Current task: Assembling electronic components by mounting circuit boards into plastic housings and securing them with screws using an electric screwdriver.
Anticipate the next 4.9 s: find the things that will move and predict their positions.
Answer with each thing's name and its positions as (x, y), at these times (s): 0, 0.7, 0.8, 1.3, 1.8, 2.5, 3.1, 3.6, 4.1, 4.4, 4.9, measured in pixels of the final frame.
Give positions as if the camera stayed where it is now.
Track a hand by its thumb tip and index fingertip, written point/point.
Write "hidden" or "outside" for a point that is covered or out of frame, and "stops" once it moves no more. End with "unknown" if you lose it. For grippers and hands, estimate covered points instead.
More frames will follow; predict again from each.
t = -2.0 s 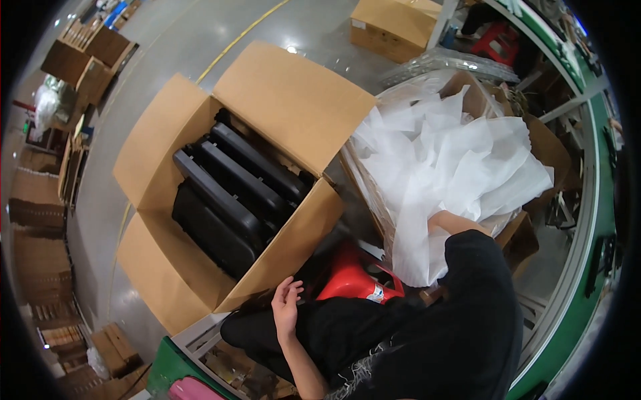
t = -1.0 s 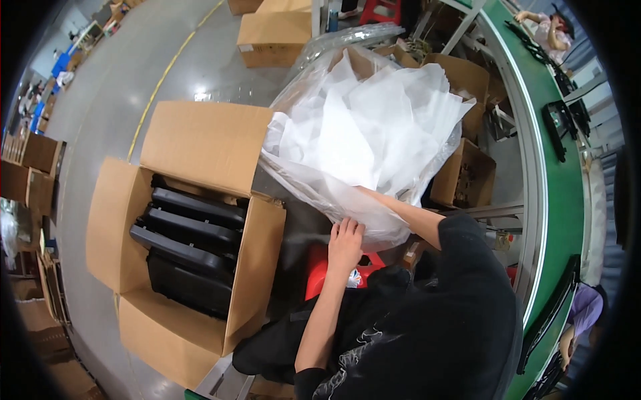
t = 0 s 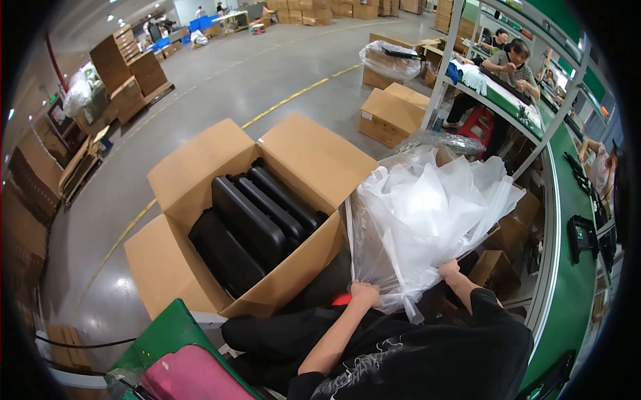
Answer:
white foam sheets: (431, 210) (431, 210) (431, 210) (408, 217) (456, 196) (456, 196) (456, 196) (456, 196) (456, 196) (389, 230) (387, 204)
clear plastic bag: (386, 265) (422, 271) (425, 273) (409, 291) (411, 293) (452, 278) (423, 286) (417, 286) (434, 271) (454, 243) (453, 231)
left hand: (375, 301)/(371, 294) (402, 298)/(402, 291) (409, 298)/(408, 293) (414, 323)/(423, 309) (386, 315)/(388, 308) (444, 295)/(459, 276) (398, 312)/(404, 299) (368, 321)/(364, 309) (366, 310)/(360, 305) (369, 321)/(368, 317) (378, 312)/(379, 310)
right hand: (432, 261)/(443, 256) (469, 251)/(464, 251) (492, 255)/(492, 256) (412, 233)/(425, 222) (432, 231)/(433, 226) (507, 235)/(507, 238) (480, 241)/(484, 248) (465, 254)/(466, 260) (479, 230)/(489, 221) (404, 258)/(400, 253) (392, 254)/(386, 252)

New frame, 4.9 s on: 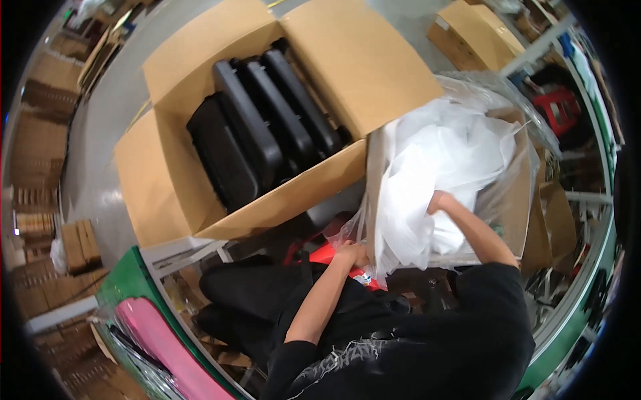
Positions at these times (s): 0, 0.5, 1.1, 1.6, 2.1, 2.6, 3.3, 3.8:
white foam sheets: (436, 180) (397, 202) hidden hidden hidden hidden hidden hidden
clear plastic bag: (491, 215) (372, 213) hidden hidden hidden hidden hidden hidden
black plastic housing: (245, 120) (245, 120) (245, 120) (157, 171) (202, 344) (202, 359) (211, 363) (211, 363)
green circuit board: hidden hidden hidden (140, 376) (140, 376) (164, 390) outside outside
left hand: (373, 269)/(376, 264) (349, 263)/(347, 247) (262, 319)/(257, 308) (203, 331)/(157, 316) outside outside outside outside
right hand: (415, 212)/(408, 204) (405, 226)/(407, 212) (250, 121)/(258, 110) (105, 244)/(110, 202) (199, 383)/(193, 386) (165, 384)/(155, 397) outside (180, 394)/(172, 391)

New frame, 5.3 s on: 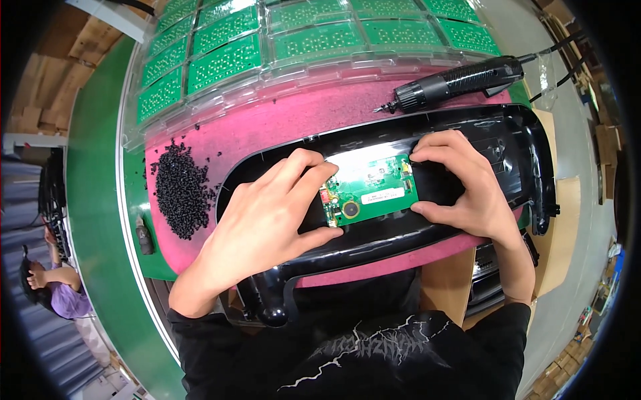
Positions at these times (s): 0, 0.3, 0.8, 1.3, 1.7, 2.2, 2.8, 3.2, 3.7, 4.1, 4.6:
green circuit board: (371, 189) (366, 185) (354, 194) stops
black electric screwdriver: (456, 83) (456, 83) (456, 83) (458, 48) (457, 71) (489, 198) (475, 236) (485, 235) (488, 249) (483, 245) (508, 154)
pinch of small black screws: hidden hidden hidden hidden (233, 150) (342, 207) (341, 213) (349, 211) (356, 224) (339, 222) (380, 182)
left hand: (328, 232)/(330, 169) (325, 228)/(328, 167) (269, 166)/(253, 135) (205, 168)/(205, 154) (232, 160)/(233, 141) (317, 208)/(321, 183) (328, 216)/(330, 202) (332, 208)/(320, 198) (341, 233)/(321, 215) (336, 219)/(323, 203) (315, 191)/(312, 189)
right hand: (423, 204)/(420, 156) (421, 202)/(417, 155) (511, 100)/(514, 65) (468, 17)/outside (546, 27)/outside unknown

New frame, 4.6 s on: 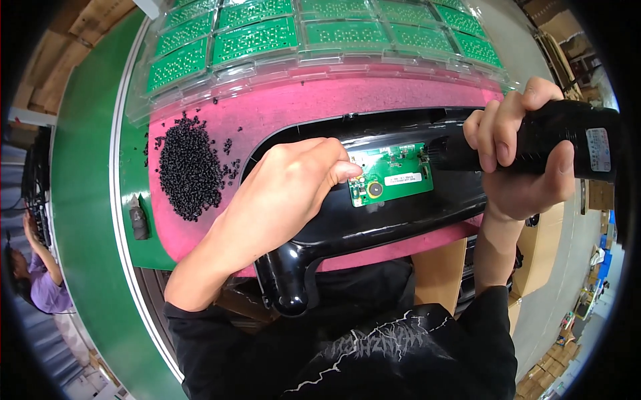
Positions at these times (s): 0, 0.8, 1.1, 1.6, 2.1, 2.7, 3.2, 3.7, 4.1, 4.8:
black electric screwdriver: (521, 140) (517, 117) (513, 196) (489, 207) (474, 142) (465, 116) (484, 200) (484, 208) (468, 202) (490, 218)
pinch of small black screws: (424, 156) (421, 152) (412, 182) (377, 191) (350, 170) (360, 181) (368, 190) (358, 205) (372, 200) (392, 193)
left hand: (343, 172)/(340, 170) (324, 189)/(350, 173) (362, 183)/(387, 157) (365, 191)/(392, 161) (339, 170)/(345, 150) (346, 168)/(328, 162) (368, 195)/(366, 175) (350, 158)/(351, 152) (351, 163)/(345, 161) (374, 204)/(363, 189)
right hand: (577, 154)/(520, 84) (542, 124)/(483, 69) (601, 269)/(589, 172) unknown

